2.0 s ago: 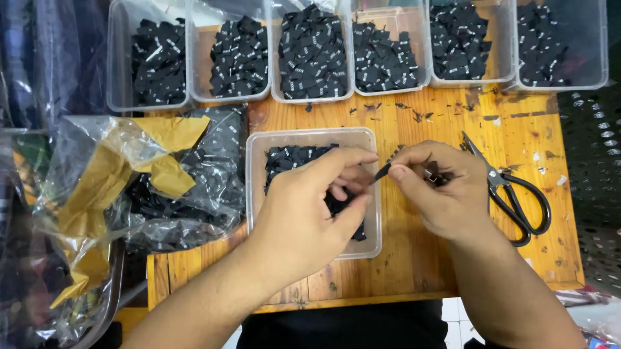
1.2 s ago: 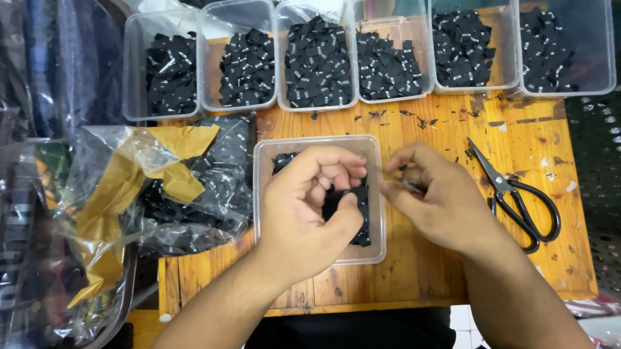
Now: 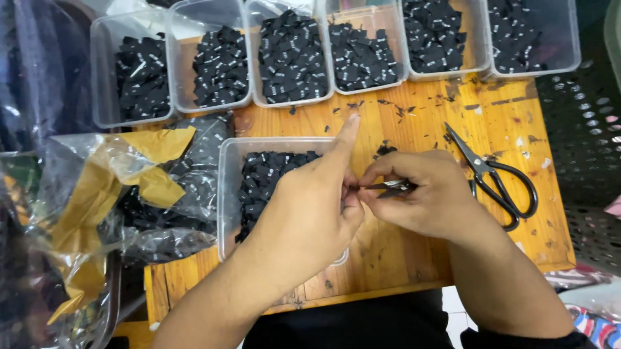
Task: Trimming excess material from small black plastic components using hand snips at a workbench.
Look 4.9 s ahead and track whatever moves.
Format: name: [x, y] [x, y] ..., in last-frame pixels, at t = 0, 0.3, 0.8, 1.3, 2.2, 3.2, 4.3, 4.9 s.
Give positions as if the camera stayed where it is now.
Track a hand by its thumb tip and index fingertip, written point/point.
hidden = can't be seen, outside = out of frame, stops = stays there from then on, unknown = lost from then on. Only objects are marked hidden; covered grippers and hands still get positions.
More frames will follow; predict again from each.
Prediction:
small black thread snips: [393, 187] [435, 159] [440, 168] [405, 220] [400, 210] [407, 210] [402, 215] [404, 214]
small black label: [363, 164] [382, 160] [384, 165] [404, 195] [399, 198] [398, 196] [402, 205] [401, 203]
left hand: [353, 199]/[355, 114] [390, 194]/[383, 136] [377, 174]/[384, 164] [401, 197]/[403, 194] [395, 203]/[396, 201] [397, 201]/[399, 204] [401, 209]/[402, 210] [399, 208]/[402, 209]
right hand: [363, 192]/[367, 186] [396, 152]/[397, 155] [409, 167]/[401, 164] [417, 233]/[395, 240] [408, 225]/[394, 240] [416, 222]/[402, 241] [408, 228]/[393, 237] [412, 224]/[396, 239]

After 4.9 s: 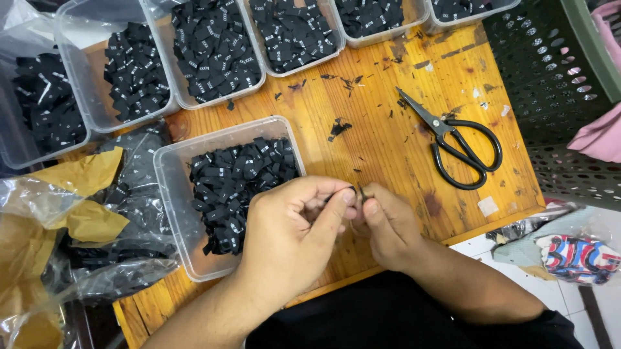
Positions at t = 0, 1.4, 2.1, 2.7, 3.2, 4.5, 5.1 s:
small black thread snips: [363, 197] [372, 186] [367, 183] [337, 200] [338, 198] [345, 193] [338, 197]
small black label: [351, 190] [313, 186] [323, 187] [321, 191] stops
left hand: [349, 195]/[354, 196] [325, 189]/[293, 134] [322, 193]/[309, 146] [322, 195]/[311, 154] [323, 195]/[310, 158] [322, 198]/[306, 162] [323, 199]/[305, 164]
right hand: [370, 207]/[360, 223] [346, 203]/[342, 198] [374, 197]/[349, 199] [344, 214]/[336, 224] [343, 212]/[339, 220] [349, 204]/[346, 225] [343, 210]/[338, 224]

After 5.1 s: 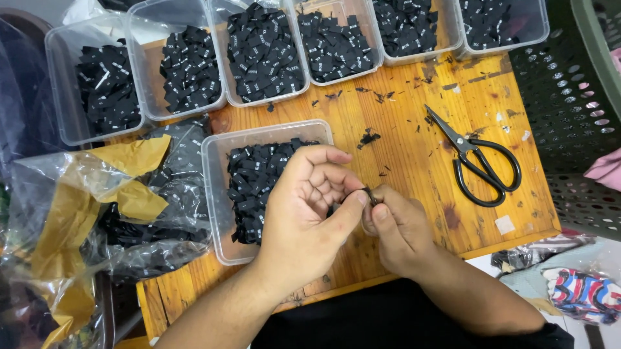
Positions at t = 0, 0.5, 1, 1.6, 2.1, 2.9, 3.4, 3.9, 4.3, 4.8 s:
small black thread snips: [372, 198] [371, 197] [407, 193] [388, 132] [322, 69] [479, 153] [448, 154] [418, 154] [395, 154] [365, 177]
small black label: [365, 191] [364, 191] [362, 210] [342, 143] hidden hidden hidden hidden hidden hidden
small black label: hidden hidden hidden hidden hidden hidden hidden hidden [288, 168] [287, 186]
left hand: [364, 196]/[351, 162] [363, 195]/[351, 163] [365, 218]/[364, 185] [176, 149]/[187, 164] [201, 141]/[197, 139] [289, 166]/[300, 171] [288, 171]/[302, 175] [295, 160]/[296, 168] [295, 171]/[296, 178] [299, 190]/[293, 188]
right hand: [378, 209]/[369, 224] [377, 208]/[372, 227] [381, 207]/[378, 209] [357, 137]/[364, 153] [292, 75]/[299, 57] [439, 160]/[470, 155] unknown

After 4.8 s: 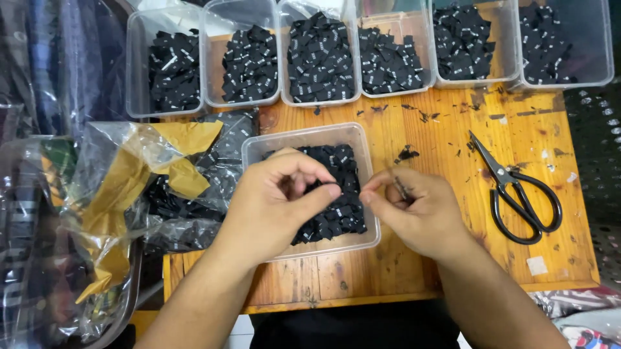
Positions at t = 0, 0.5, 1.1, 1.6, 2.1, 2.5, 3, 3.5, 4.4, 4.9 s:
small black thread snips: [402, 190] [404, 186] [432, 180] [409, 194] [375, 203] [373, 203] [372, 206] [374, 207] [419, 195] [411, 204]
small black label: [328, 184] [350, 202] [379, 194] [365, 191] [356, 195] [358, 197] [360, 200] [362, 202] [377, 186] [379, 213]
left hand: [338, 190]/[333, 187] [352, 213]/[343, 145] [357, 197]/[360, 194] [364, 199]/[367, 191] [355, 201]/[359, 195] [359, 204]/[361, 198] [360, 206]/[364, 201] [362, 207]/[365, 203] [349, 223]/[383, 194] [381, 219]/[387, 192]
right hand: [364, 198]/[366, 195] [370, 201]/[367, 192] [390, 187]/[390, 192] [414, 204]/[381, 193] [379, 217]/[366, 203] [379, 217]/[365, 207] [379, 218]/[365, 206] [380, 219]/[363, 207] [404, 213]/[381, 196] [382, 216]/[386, 219]

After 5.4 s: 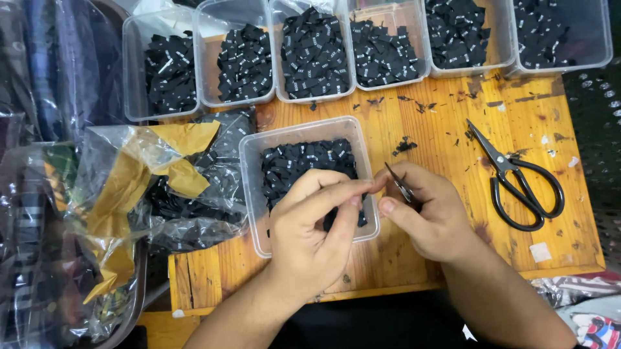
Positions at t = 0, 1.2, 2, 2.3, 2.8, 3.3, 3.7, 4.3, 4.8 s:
small black thread snips: [404, 190] [376, 201] [377, 202] [386, 191] [407, 174] [421, 179] [426, 179] [419, 180] [414, 173]
small black label: [363, 197] [350, 191] [352, 192] [350, 188] [322, 95] hidden hidden hidden hidden
left hand: [356, 192]/[370, 180] [349, 198]/[332, 188] [353, 199]/[336, 193] [349, 196]/[337, 186] [314, 101]/[315, 98] [315, 93]/[322, 81] [340, 148]/[334, 153] [342, 155]/[341, 157] [341, 168]/[343, 162]
right hand: [384, 201]/[375, 191] [374, 213]/[369, 208] [374, 213]/[369, 209] [388, 203]/[378, 202] [411, 188]/[390, 186] [427, 188]/[396, 188] [432, 192]/[404, 186] [423, 194]/[397, 189] [418, 182]/[390, 183]

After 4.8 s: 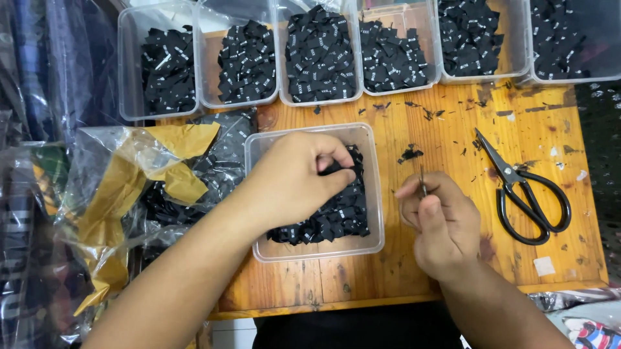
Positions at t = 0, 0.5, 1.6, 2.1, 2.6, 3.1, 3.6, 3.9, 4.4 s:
small black thread snips: [423, 187] [405, 196] [424, 195] [414, 223] [413, 221] [413, 218] [439, 187] [589, 94] [586, 74]
small black label: [347, 171] [358, 203] [350, 206] [367, 225] [371, 226] [371, 215] [396, 172] hidden hidden
left hand: [347, 179]/[349, 172] [353, 210]/[373, 193] [352, 214]/[351, 211] [360, 223]/[349, 242] [368, 225]/[361, 241] [383, 231]/[381, 206] [332, 197]/[336, 184] [331, 208]/[337, 194] [301, 207]/[319, 194]
right hand: [428, 197]/[397, 196] [379, 202]/[373, 191] [397, 199]/[389, 192] [380, 229]/[379, 227] [383, 235]/[376, 226] [377, 227]/[385, 234] [409, 185]/[410, 189] [548, 87]/[546, 102] [562, 76]/[562, 68]

